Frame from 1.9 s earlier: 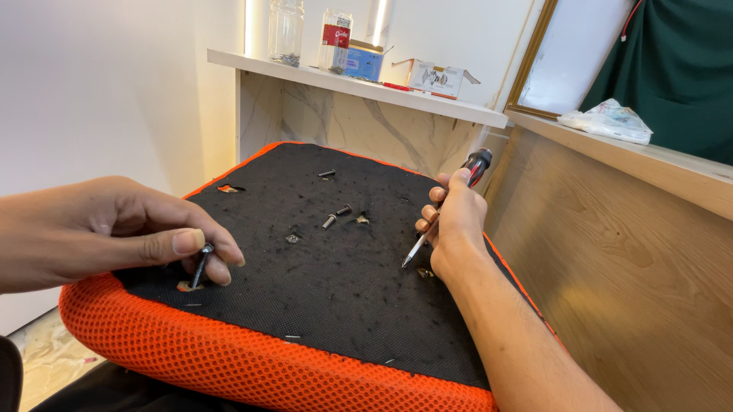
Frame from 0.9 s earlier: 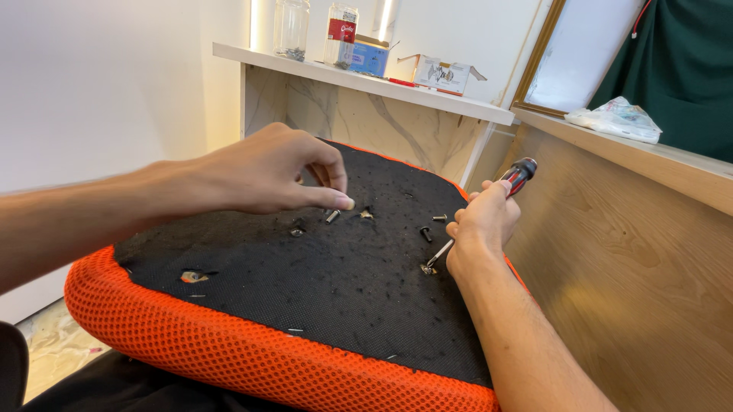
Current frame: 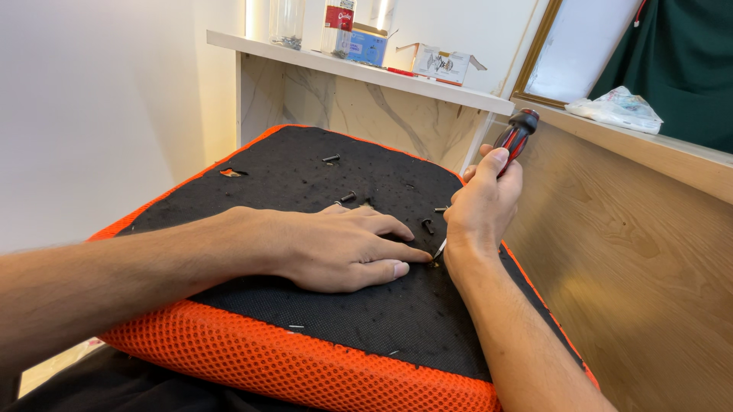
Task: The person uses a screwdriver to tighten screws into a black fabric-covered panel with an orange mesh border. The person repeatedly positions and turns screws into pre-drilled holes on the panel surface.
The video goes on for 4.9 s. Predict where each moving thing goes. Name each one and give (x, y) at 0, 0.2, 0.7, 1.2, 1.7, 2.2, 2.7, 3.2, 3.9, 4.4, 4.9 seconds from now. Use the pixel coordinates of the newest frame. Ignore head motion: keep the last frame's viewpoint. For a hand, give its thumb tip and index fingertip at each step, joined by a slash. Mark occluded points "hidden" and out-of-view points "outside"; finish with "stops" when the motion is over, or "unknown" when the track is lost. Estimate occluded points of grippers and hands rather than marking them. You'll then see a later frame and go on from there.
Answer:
red and black screwdriver: (487, 180) (471, 175) (456, 173) (470, 171) (471, 177) (484, 179) (479, 177) (483, 179) (468, 170) (460, 172) (468, 181)
left hand: (399, 272)/(422, 259) (402, 276)/(420, 261) (405, 273)/(406, 249) (396, 263)/(367, 229) (408, 281)/(420, 258) stops
right hand: (503, 151)/(481, 152) (492, 141)/(465, 143) (461, 144)/(456, 155) (462, 142)/(463, 153) (471, 137)/(459, 157) (524, 146)/(479, 151) (518, 144)/(473, 152) (524, 145)/(477, 153) (457, 142)/(457, 152) (459, 139)/(450, 158) (485, 135)/(461, 157)

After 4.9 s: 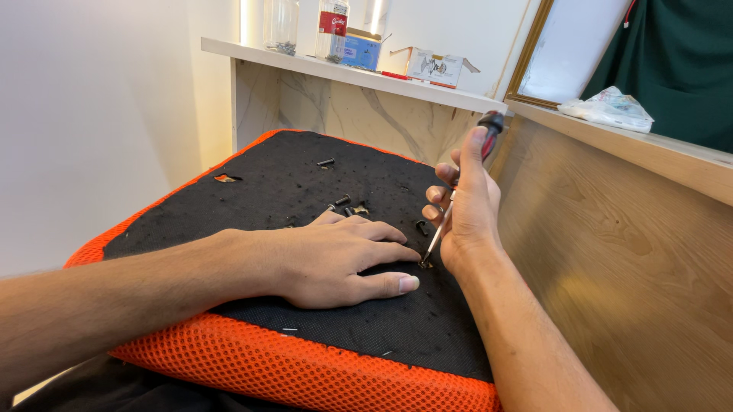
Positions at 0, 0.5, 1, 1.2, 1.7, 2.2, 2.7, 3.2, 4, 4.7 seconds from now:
red and black screwdriver: (463, 183) (458, 174) (446, 173) (445, 175) (450, 177) (452, 178) (447, 183) (448, 181) (449, 184) (450, 177)
right hand: (479, 137)/(456, 159) (483, 139)/(445, 146) (479, 139)/(435, 146) (459, 141)/(439, 154) (443, 142)/(448, 154) (449, 143)/(444, 154) (471, 150)/(443, 161) (475, 146)/(440, 149) (478, 151)/(443, 157) (472, 143)/(447, 156)

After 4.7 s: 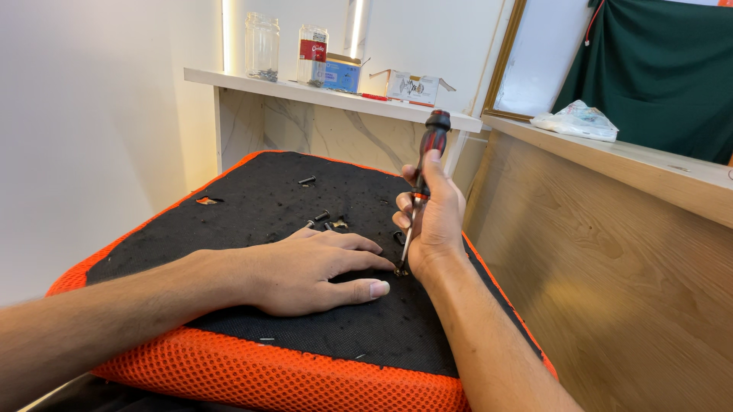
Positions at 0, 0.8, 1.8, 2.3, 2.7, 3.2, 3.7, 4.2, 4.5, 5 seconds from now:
right hand: (440, 153)/(419, 166) (437, 148)/(407, 162) (418, 153)/(409, 171) (417, 152)/(403, 176) (415, 157)/(409, 168) (439, 155)/(412, 166) (439, 160)/(402, 167) (431, 157)/(408, 162) (437, 158)/(415, 170) (440, 159)/(412, 165)

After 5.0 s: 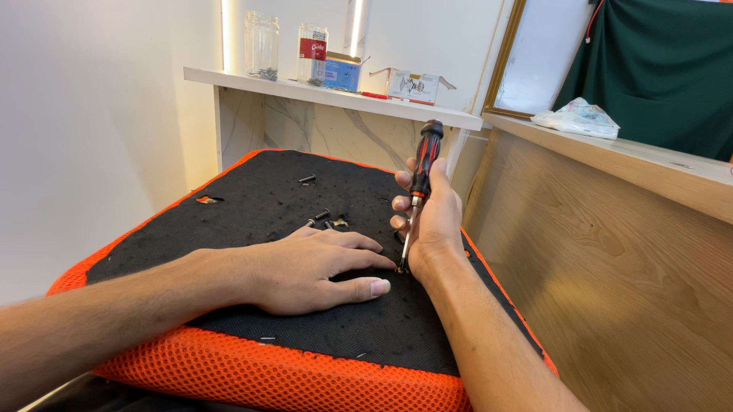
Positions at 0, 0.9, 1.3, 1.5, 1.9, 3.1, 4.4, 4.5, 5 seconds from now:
red and black screwdriver: (419, 191) (411, 185) (413, 192) (419, 213) (405, 223) (469, 254) (468, 263) (469, 263) (476, 260)
black seat panel with orange mesh border: (295, 264) (295, 264) (295, 264) (295, 264) (295, 264) (291, 265) (278, 270) stops
long black screw: (329, 225) (329, 225) (329, 225) (329, 225) (329, 225) (329, 225) hidden hidden (319, 237)
left hand: (378, 288)/(387, 267) (379, 290)/(387, 268) (377, 290)/(385, 269) (375, 291)/(387, 270) (384, 298)/(395, 273) (255, 208)/(235, 185) (324, 251)/(351, 237) (324, 248)/(349, 242) (311, 240)/(326, 232)
right hand: (441, 157)/(412, 164) (406, 159)/(405, 169) (403, 164)/(411, 169) (424, 170)/(410, 180) (402, 178)/(394, 196) (442, 232)/(454, 243) (432, 238)/(438, 253) (435, 234)/(438, 251) (445, 230)/(446, 251)

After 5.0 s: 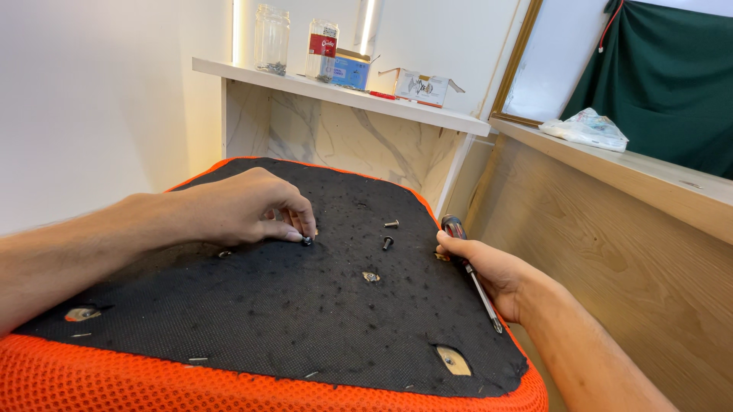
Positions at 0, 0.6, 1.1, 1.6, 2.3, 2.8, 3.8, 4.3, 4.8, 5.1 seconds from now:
red and black screwdriver: (471, 269) (482, 279) (493, 267) (508, 269) (504, 261) (501, 259) (504, 247) (519, 211) (501, 149) (501, 167)
black seat panel with orange mesh border: (259, 269) (257, 266) (274, 266) stops
long black screw: (306, 239) (344, 206) (464, 231) (453, 234) (464, 241) (465, 240) (462, 246) (460, 247) (465, 247) (467, 248)
left hand: (300, 242)/(316, 234) (339, 211)/(345, 221) (470, 230)/(456, 222) (455, 237)/(445, 232) (464, 253)/(452, 242) (463, 250)/(458, 239) (458, 253)/(454, 242) (458, 256)/(451, 244) (465, 258)/(458, 246) (467, 260)/(458, 246)
right hand: (441, 236)/(440, 258) (450, 243)/(456, 270) (472, 236)/(460, 256) (509, 239)/(509, 244) (507, 229)/(501, 238) (506, 231)/(499, 237) (500, 224)/(500, 232) (524, 179)/(539, 173) (493, 131)/(549, 73) (488, 153)/(538, 95)

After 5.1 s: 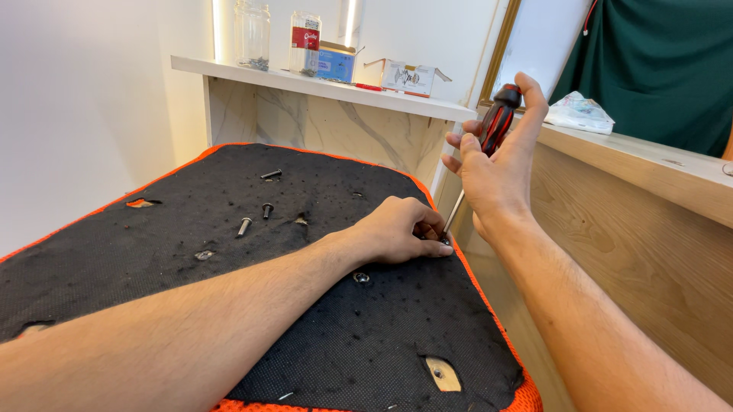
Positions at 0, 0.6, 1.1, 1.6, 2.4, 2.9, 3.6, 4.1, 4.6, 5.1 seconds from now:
red and black screwdriver: (480, 156) (479, 155) (477, 160) (467, 170) (472, 171) (452, 171) (473, 178) (480, 174) (471, 173) (472, 173)
left hand: (448, 255)/(440, 240) (445, 253)/(437, 240) (438, 254)/(437, 241) (429, 252)/(433, 241) (427, 249)/(432, 243) (431, 254)/(431, 246) (429, 254)/(434, 247) (420, 247)/(406, 224) stops
right hand: (467, 142)/(517, 77) (474, 131)/(516, 72) (465, 149)/(501, 80) (457, 157)/(482, 90) (464, 162)/(488, 96) (439, 164)/(462, 95) (466, 173)/(499, 101) (464, 169)/(506, 94) (458, 168)/(489, 93) (456, 169)/(493, 94)

